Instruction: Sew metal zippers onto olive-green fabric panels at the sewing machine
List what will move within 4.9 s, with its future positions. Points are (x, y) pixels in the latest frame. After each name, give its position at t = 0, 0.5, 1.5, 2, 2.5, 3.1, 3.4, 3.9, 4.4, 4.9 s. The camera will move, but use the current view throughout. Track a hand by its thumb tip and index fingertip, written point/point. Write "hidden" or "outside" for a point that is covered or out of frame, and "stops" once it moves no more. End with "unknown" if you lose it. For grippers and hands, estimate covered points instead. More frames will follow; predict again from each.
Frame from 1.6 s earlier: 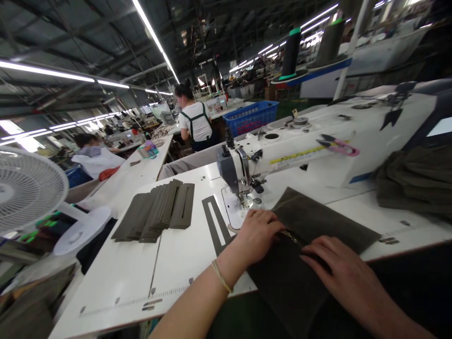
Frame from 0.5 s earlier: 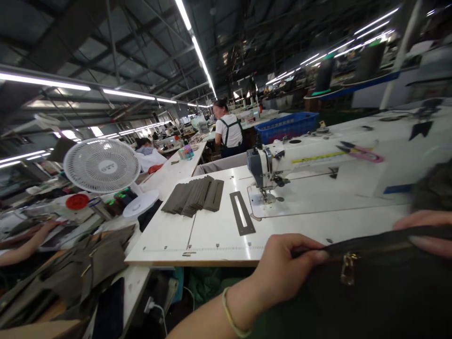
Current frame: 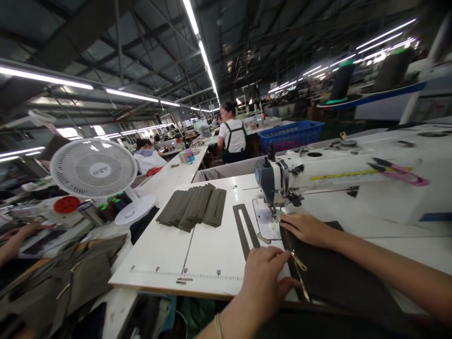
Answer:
olive-green fabric panel with metal zipper: (332, 271) (341, 266) (332, 258) (329, 253) (328, 251) (328, 256) (331, 257) (333, 257) (332, 257) (329, 259)
olive-green slotted zipper frame strip: (246, 231) (246, 231) (246, 231) (246, 231) (246, 231) (246, 231) (247, 230) (258, 254) (263, 269) (254, 279)
left hand: (300, 287)/(293, 256) (309, 284)/(298, 238) (307, 277)/(287, 227) (309, 280)/(285, 227) (304, 279)/(287, 227) (304, 281)/(282, 222) (275, 286)/(257, 236) (264, 319)/(258, 264) (261, 305)/(261, 260) (246, 253)/(259, 245)
right hand: (283, 222)/(283, 228) (326, 220)/(343, 229) (324, 214)/(330, 219) (314, 259)/(310, 225) (297, 262)/(295, 258) (293, 241)/(282, 224) (299, 249)/(282, 249) (296, 240)/(284, 231) (298, 240)/(285, 225) (297, 241)/(289, 225)

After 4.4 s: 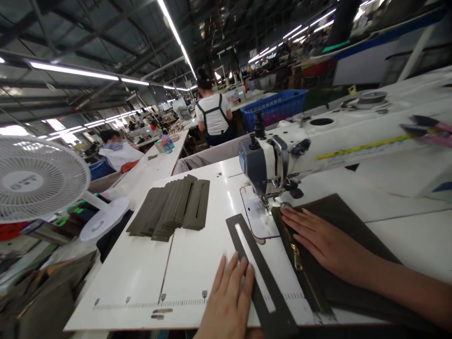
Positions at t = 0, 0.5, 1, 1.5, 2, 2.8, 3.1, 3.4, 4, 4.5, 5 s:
olive-green fabric panel with metal zipper: (339, 254) (336, 258) (334, 264) (329, 254) (331, 244) (336, 263) (336, 263) (333, 258) (319, 229) (324, 238) (327, 239)
olive-green slotted zipper frame strip: (258, 270) (249, 288) (292, 273) (287, 269) (275, 262) (280, 266) (286, 264) (287, 262) (288, 245) (291, 255) (287, 245)
left hand: (260, 325)/(255, 270) (236, 266)/(251, 253) (276, 246)/(279, 237) (273, 243)/(277, 240) (264, 240)/(275, 233) (268, 237)/(279, 229) (273, 237)/(279, 233) (274, 235)/(278, 228) (272, 223)/(275, 218) (274, 219)/(278, 216) (271, 219)/(274, 218)
right hand: (295, 235)/(279, 217) (295, 238)/(284, 218) (296, 247)/(281, 222) (294, 242)/(276, 219) (282, 237)/(273, 218) (293, 243)/(275, 218) (295, 245)/(275, 224) (293, 242)/(277, 221) (293, 225)/(279, 204) (293, 225)/(275, 202) (288, 221)/(269, 206)

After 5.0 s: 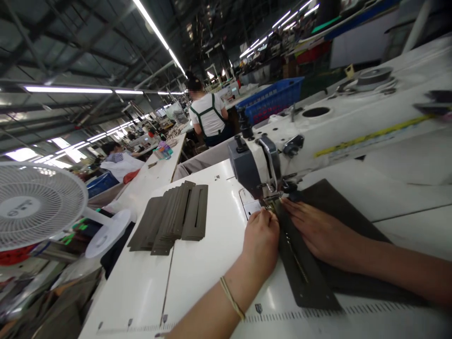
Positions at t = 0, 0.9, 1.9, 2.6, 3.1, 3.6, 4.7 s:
olive-green fabric panel with metal zipper: (338, 243) (334, 233) (320, 215) (313, 209) (315, 210) (317, 211) (317, 207)
olive-green slotted zipper frame strip: (295, 250) (284, 234) (279, 220) (273, 217) (283, 218) (287, 218) (279, 211)
left hand: (274, 223)/(277, 222) (277, 244)/(283, 235) (267, 220)/(272, 221) (275, 236)/(277, 220) (279, 231)/(283, 223) (278, 232)/(283, 220) (276, 229)/(281, 229)
right hand: (292, 225)/(270, 209) (316, 277)/(293, 276) (300, 247)/(281, 248) (282, 218)/(274, 222) (284, 203)/(285, 210) unknown

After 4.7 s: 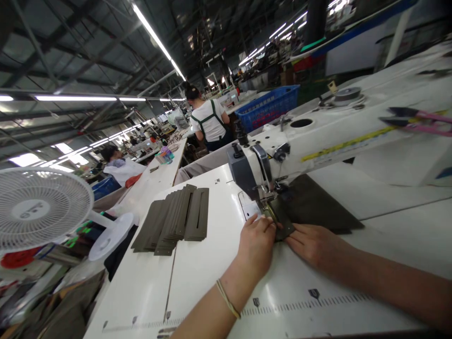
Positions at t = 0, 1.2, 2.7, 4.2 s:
olive-green fabric panel with metal zipper: (309, 207) (301, 198) (295, 194) (322, 221)
olive-green slotted zipper frame strip: (275, 212) (272, 206) (268, 207) (292, 200)
left hand: (273, 229)/(278, 229) (268, 220)/(271, 218) (263, 219)/(266, 220) (254, 214)/(264, 224)
right hand: (290, 238)/(283, 246) (290, 225)/(272, 227) (283, 211)/(267, 213) unknown

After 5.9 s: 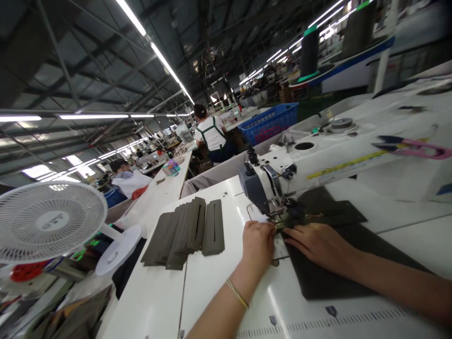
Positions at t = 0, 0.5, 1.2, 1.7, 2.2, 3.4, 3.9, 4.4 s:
olive-green fabric panel with metal zipper: (339, 250) (336, 249) (332, 245) (330, 243) (324, 251) (321, 259) (340, 261) (342, 264)
olive-green slotted zipper frame strip: (318, 217) (317, 211) (314, 208) (314, 207) (301, 229) (295, 256) (299, 256) (301, 270)
left hand: (270, 228)/(276, 231) (276, 232)/(278, 234) (274, 225)/(276, 230) (272, 227)/(274, 231) (272, 243)/(277, 244) (290, 234)/(292, 235) (286, 263)/(294, 270) (282, 249)/(283, 248)
right hand: (287, 233)/(282, 231) (290, 231)/(278, 223) (286, 226)/(279, 223) (284, 227)/(276, 222) (349, 254)/(317, 234) (296, 305)/(289, 308) (325, 222)/(316, 216) (326, 196)/(319, 207)

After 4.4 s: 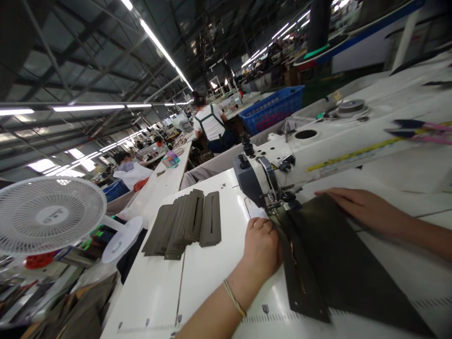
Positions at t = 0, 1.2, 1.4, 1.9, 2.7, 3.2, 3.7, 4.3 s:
olive-green fabric panel with metal zipper: (339, 259) (342, 258) (342, 256) (343, 249) (337, 246) (337, 245) (336, 243) (326, 227)
olive-green slotted zipper frame strip: (297, 264) (301, 267) (302, 265) (302, 263) (298, 253) (296, 248) (296, 252) (291, 237)
left hand: (279, 242)/(279, 242) (272, 229)/(278, 225) (279, 230)/(285, 228) (276, 229)/(284, 228) (289, 260)/(297, 251) (284, 260)/(298, 255) (289, 261)/(295, 251) (283, 243)/(289, 239)
right hand: (327, 190)/(319, 200) (294, 232)/(277, 224) (294, 231)/(278, 224) (293, 229)/(279, 221) (322, 279)/(301, 267) (320, 291)/(302, 272) (324, 282)/(301, 275) (314, 261)/(293, 257)

